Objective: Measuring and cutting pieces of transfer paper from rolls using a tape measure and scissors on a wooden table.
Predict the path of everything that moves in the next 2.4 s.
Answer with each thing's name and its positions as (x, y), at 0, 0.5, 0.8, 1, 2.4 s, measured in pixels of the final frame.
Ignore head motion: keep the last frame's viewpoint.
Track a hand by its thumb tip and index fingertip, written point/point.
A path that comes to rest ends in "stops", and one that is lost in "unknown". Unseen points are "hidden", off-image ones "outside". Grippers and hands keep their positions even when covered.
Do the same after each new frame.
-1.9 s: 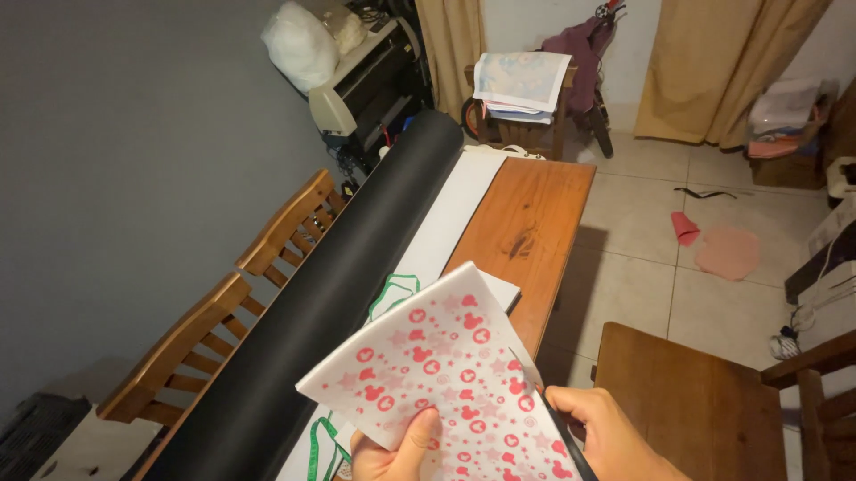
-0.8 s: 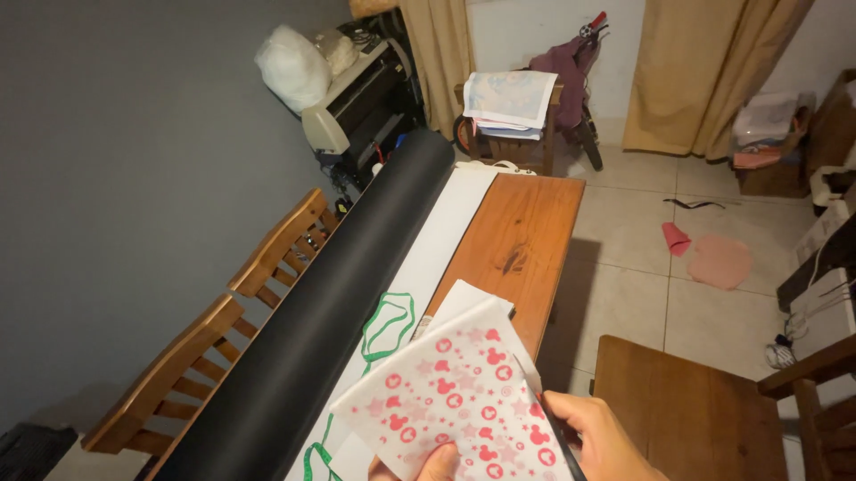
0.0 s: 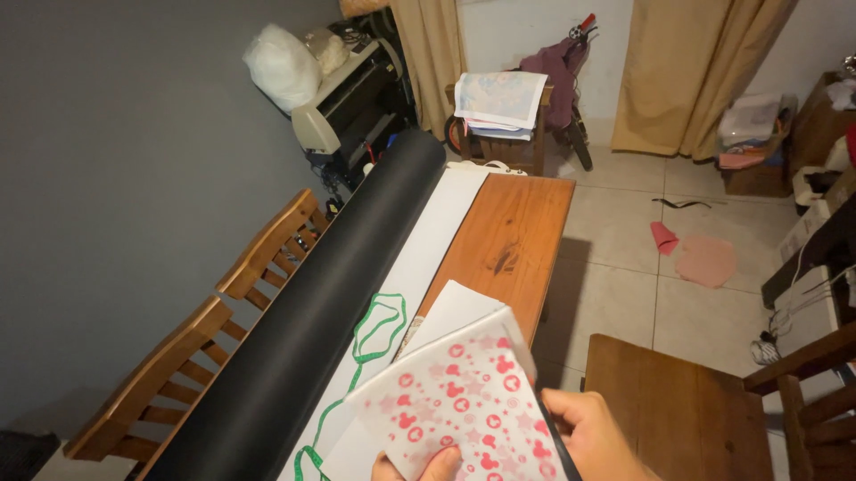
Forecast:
white sheet with pink Mickey pattern: hidden (471, 415) (485, 424) (485, 424) (392, 402)
scissors with black and red handles: (547, 414) (552, 412) (557, 400) (557, 394) (531, 429)
right hand: (507, 435)/(533, 439) (514, 431)/(517, 422) (521, 427)/(522, 414) (525, 428)/(524, 418) outside/(513, 466)

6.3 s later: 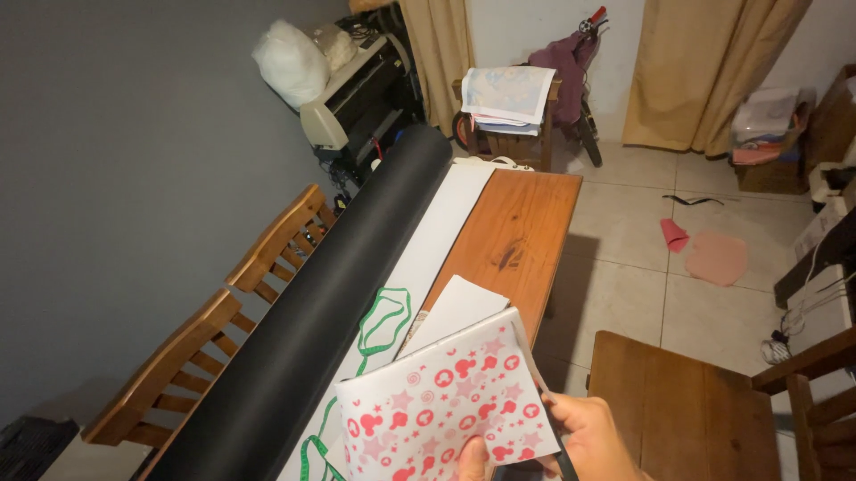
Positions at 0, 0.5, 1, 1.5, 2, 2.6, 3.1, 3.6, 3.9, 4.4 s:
white sheet with pink Mickey pattern: hidden hidden (462, 405) (370, 383) (375, 371) (369, 383) (363, 384) (367, 379) (364, 383) (381, 387)
scissors with black and red handles: (550, 414) (557, 394) (606, 364) (568, 443) (551, 453) (547, 447) stops
right hand: (509, 443)/(553, 466) (484, 444)/(504, 451) (546, 415)/(560, 421) (572, 436)/(558, 475) (548, 463)/outside outside outside outside outside outside

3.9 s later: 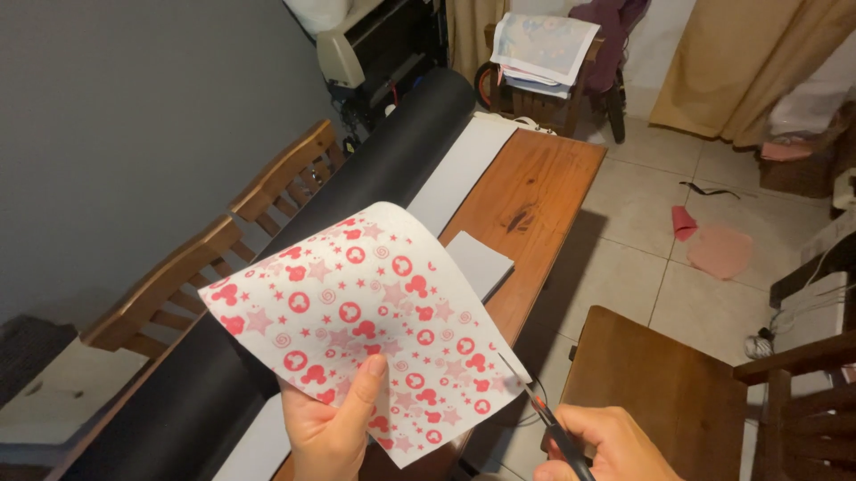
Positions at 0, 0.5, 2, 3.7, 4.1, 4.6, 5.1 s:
white sheet with pink Mickey pattern: (372, 325) (386, 331) (411, 341) (449, 379) (414, 338) (412, 331) (405, 331)
left hand: (378, 363)/(319, 313) (388, 372)/(343, 332) (416, 393)/(388, 363) (322, 367)/(412, 318) (390, 372)/(300, 301) (404, 379)/(365, 315) (408, 394)/(356, 332)
right hand: (537, 470)/(564, 458) (525, 461)/(567, 453) (527, 441)/(560, 442) (523, 447)/(557, 439) (537, 434)/(569, 447) (534, 457)/(552, 459) (535, 450)/(566, 452)

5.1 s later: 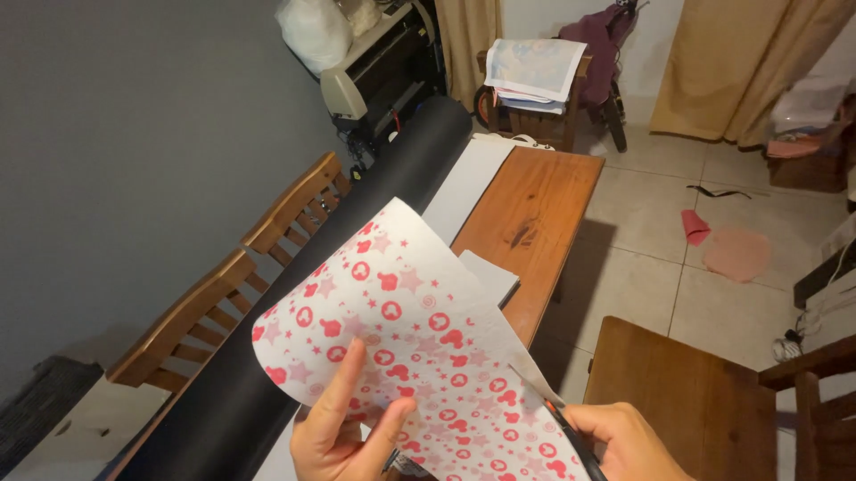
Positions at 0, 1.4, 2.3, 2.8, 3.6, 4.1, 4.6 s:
white sheet with pink Mickey pattern: (408, 345) (426, 357) (435, 353) (440, 354) (405, 301) stops
scissors with black and red handles: (559, 414) (553, 403) (553, 391) (550, 386) (552, 380) (554, 378) (550, 370)
left hand: (414, 405)/(361, 347) (435, 410)/(400, 354) (445, 425)/(423, 370) (451, 426)/(428, 376) (391, 352)/(362, 287) (391, 367)/(353, 301) (405, 373)/(375, 308)
right hand: (547, 460)/(578, 460) (541, 446)/(577, 447) (523, 436)/(512, 412) (523, 428)/(514, 410) (521, 426)/(527, 417) (525, 419)/(522, 403) (523, 411)/(542, 410)

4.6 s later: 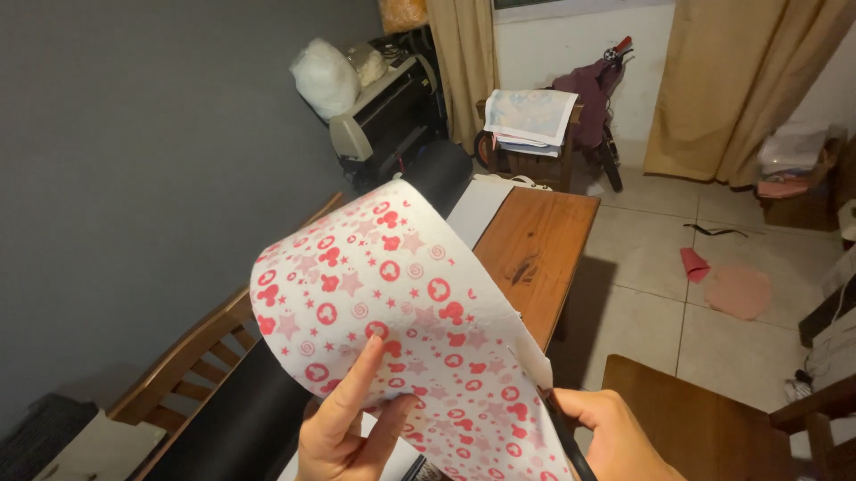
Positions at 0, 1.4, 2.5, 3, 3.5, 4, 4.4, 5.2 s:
white sheet with pink Mickey pattern: (408, 331) (405, 346) (404, 358) (370, 331) (373, 342) (387, 349) (399, 358) (415, 370)
scissors with black and red handles: (551, 405) (547, 406) (540, 411) stops
left hand: (410, 405)/(382, 340) (426, 435)/(411, 381) (406, 428)/(363, 376) (412, 420)/(378, 374) (417, 422)/(384, 397) (426, 441)/(400, 404) (423, 440)/(411, 416) (446, 447)/(425, 419)
right hand: (526, 447)/(545, 446) (508, 457)/(501, 421) (515, 441)/(532, 441) (514, 448)/(545, 446) (503, 459)/(503, 431) (501, 458)/(497, 422) (497, 458)/(520, 446) (486, 449)/(484, 414)

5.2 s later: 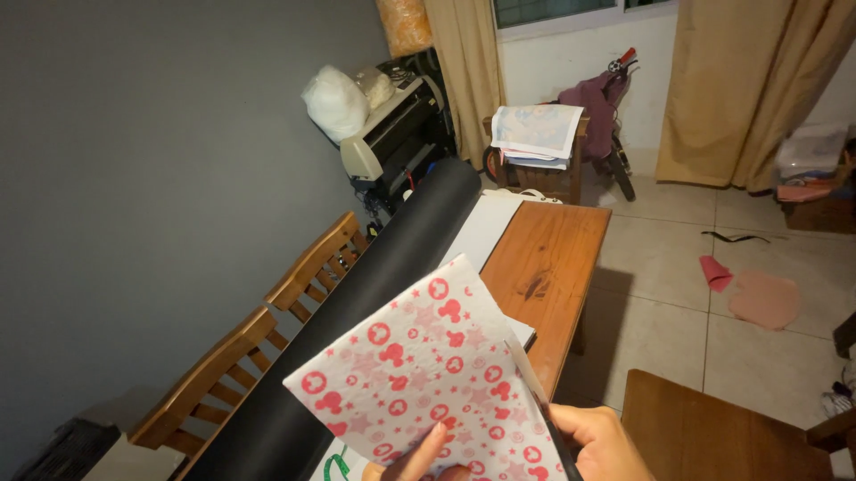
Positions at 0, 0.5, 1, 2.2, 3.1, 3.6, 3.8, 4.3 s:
white sheet with pink Mickey pattern: (428, 385) (431, 392) (442, 399) (469, 413) (483, 435) (489, 446) (488, 423) (607, 362)
scissors with black and red handles: (550, 425) (545, 423) (549, 429) (556, 426) (563, 431) (584, 374) (581, 402) (716, 338)
left hand: (462, 464)/(440, 435) (423, 415)/(387, 374) (431, 431)/(400, 394) (455, 462)/(439, 414) (468, 469)/(461, 428) (472, 467)/(454, 417) (480, 446)/(380, 375) outside
right hand: (501, 465)/(499, 429) (497, 471)/(499, 447) (513, 467)/(544, 461) (505, 469)/(502, 439) (519, 462)/(517, 441) (554, 430)/(561, 435) (545, 449)/(581, 450) (645, 349)/(658, 323)

